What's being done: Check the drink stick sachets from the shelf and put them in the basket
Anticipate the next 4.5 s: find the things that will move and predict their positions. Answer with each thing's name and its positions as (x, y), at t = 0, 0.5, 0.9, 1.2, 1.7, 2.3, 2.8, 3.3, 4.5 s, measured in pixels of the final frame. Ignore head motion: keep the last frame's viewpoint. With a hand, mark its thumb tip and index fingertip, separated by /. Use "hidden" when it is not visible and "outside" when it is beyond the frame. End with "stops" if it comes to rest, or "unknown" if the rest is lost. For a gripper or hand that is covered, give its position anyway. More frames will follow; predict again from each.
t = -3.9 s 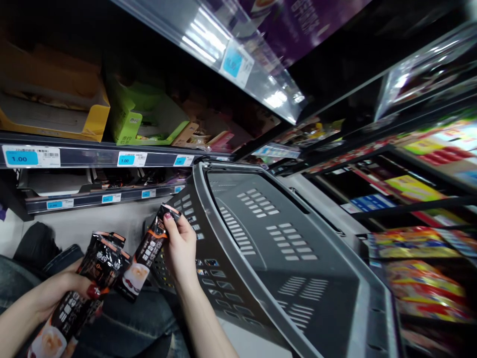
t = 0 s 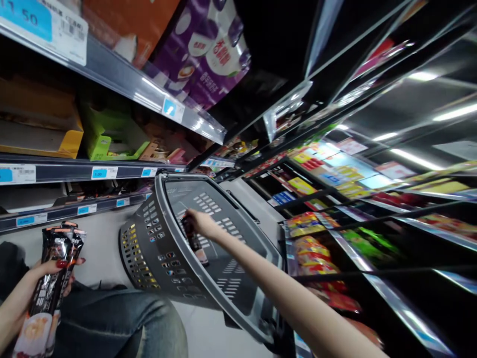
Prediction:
bunch of black drink stick sachets: (49, 288) (60, 280) (60, 290) (58, 275) (58, 279) (47, 289) (47, 284) (42, 282) (42, 282)
black drink stick sachet: hidden hidden hidden hidden (111, 250) (119, 246) (107, 244) (100, 239) (101, 238)
left hand: (67, 261)/(76, 257) (76, 262)/(77, 262) (79, 265)/(80, 255) (68, 247)/(65, 248) (71, 265)/(76, 249) (58, 281)/(72, 244) (58, 268)/(67, 235) (55, 262)/(58, 237) (52, 256)/(53, 236)
right hand: (191, 215)/(189, 217) (177, 215)/(178, 212) (132, 300)/(128, 287) (55, 297)/(65, 266) (111, 237)/(101, 241) (105, 241)/(103, 227) (120, 235)/(115, 235) (130, 230)/(115, 236) (132, 228)/(123, 223)

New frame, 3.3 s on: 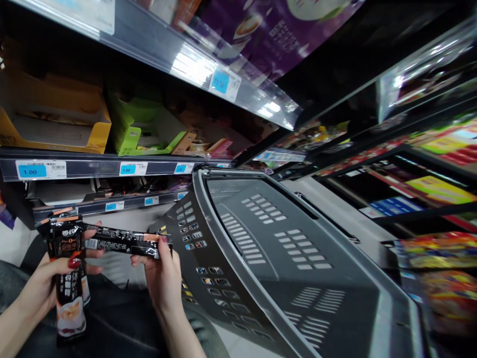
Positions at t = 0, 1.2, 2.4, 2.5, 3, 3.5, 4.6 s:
bunch of black drink stick sachets: (69, 278) (69, 278) (91, 305) (91, 305) (75, 272) (64, 270) (73, 277)
black drink stick sachet: (127, 242) (128, 241) (150, 268) (150, 268) (137, 240) (123, 232) (320, 239)
left hand: (81, 260)/(85, 233) (79, 254)/(80, 232) (97, 317)/(117, 296) (100, 315)/(119, 296) (90, 254)/(91, 234) (77, 252)/(82, 222) (90, 260)/(91, 239)
right hand: (161, 236)/(143, 239) (163, 233)/(153, 225) (163, 231)/(161, 239) (163, 231)/(162, 238) (191, 250)/(159, 228) (158, 234)/(154, 225) (323, 231)/(328, 230)

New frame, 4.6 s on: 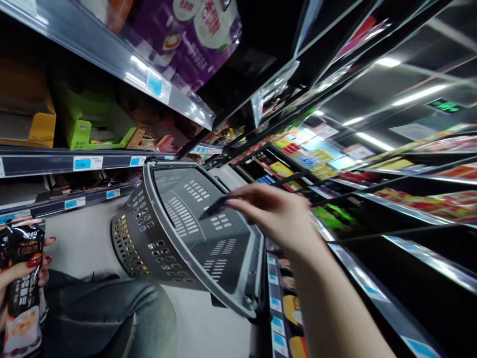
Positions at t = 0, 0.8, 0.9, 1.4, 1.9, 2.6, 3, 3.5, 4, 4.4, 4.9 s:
bunch of black drink stick sachets: (24, 283) (35, 293) (39, 297) (43, 299) (27, 275) outside outside outside (11, 274) (9, 272) (24, 271)
black drink stick sachet: hidden hidden hidden (77, 266) (92, 248) (70, 241) (70, 242) (75, 239) (83, 239) (82, 239) (92, 234)
left hand: (43, 261)/(46, 240) (57, 264)/(56, 258) (60, 265)/(59, 265) (61, 274)/(73, 272) (60, 274)/(55, 253) (11, 235)/outside (11, 237)/outside (24, 237)/(21, 228) (42, 246)/(36, 237) (39, 248)/(34, 236) (50, 253)/(46, 243)
right hand: (217, 200)/(220, 199) (200, 222)/(189, 230) (121, 269)/(112, 262) (102, 221)/(104, 225) (113, 228)/(114, 214) (101, 244)/(102, 227) (101, 243)/(103, 228) (101, 246)/(106, 228) (112, 215)/(115, 231) (103, 230)/(112, 230) (82, 235)/(83, 243)

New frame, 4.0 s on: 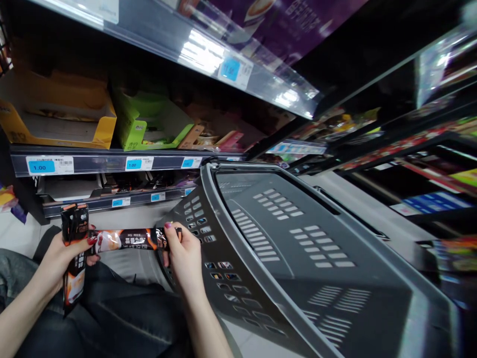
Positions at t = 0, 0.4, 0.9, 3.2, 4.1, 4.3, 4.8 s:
bunch of black drink stick sachets: (74, 257) (72, 255) (83, 257) (95, 273) (100, 272) (91, 272) (57, 243)
black drink stick sachet: hidden hidden hidden hidden (130, 265) (140, 251) (121, 235)
left hand: (97, 238)/(91, 228) (95, 240)/(91, 228) (104, 246)/(100, 236) (106, 246)/(115, 243) (126, 298)/(124, 274) (116, 273)/(112, 256) (79, 227)/(72, 231)
right hand: (164, 220)/(166, 238) (154, 234)/(163, 236) (132, 236)/(132, 244) (284, 219)/(282, 216) (152, 230)/(149, 226) (172, 224)/(171, 220) (162, 237)/(165, 240)

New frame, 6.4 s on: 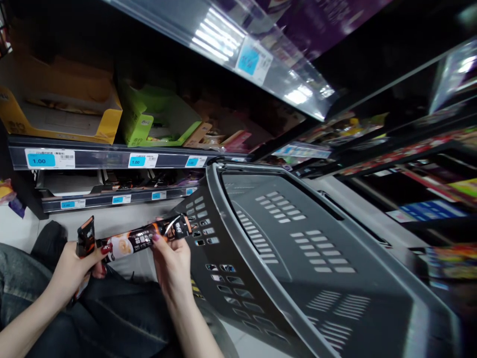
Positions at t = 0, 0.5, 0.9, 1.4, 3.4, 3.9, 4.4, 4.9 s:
bunch of black drink stick sachets: (85, 254) (90, 254) (86, 249) (91, 292) (91, 272) (100, 283) (141, 276) (139, 260)
black drink stick sachet: (144, 237) (147, 244) (146, 243) (158, 250) hidden hidden hidden hidden
left hand: (110, 248)/(102, 271) (115, 253)/(103, 279) (110, 251)/(101, 275) (114, 250)/(119, 276) (105, 253)/(108, 247) (118, 258)/(126, 266) (134, 305)/(134, 298) (134, 286)/(129, 283)
right hand: (154, 231)/(159, 226) (164, 228)/(161, 231) (177, 226)/(175, 226) (209, 238)/(175, 238) unknown

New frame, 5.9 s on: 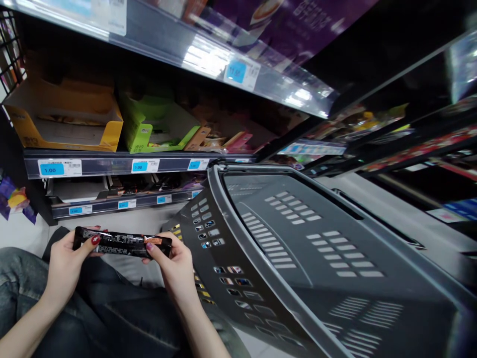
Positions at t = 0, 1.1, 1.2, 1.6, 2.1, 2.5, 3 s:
bunch of black drink stick sachets: (123, 244) (98, 296) (84, 271) (122, 241) (125, 244) (126, 246) (130, 249)
left hand: (96, 236)/(96, 228) (101, 312)/(115, 265) (67, 280)/(85, 245) (95, 232)/(92, 213) (103, 237)/(100, 223) (104, 239)/(102, 230) (111, 257)/(114, 236)

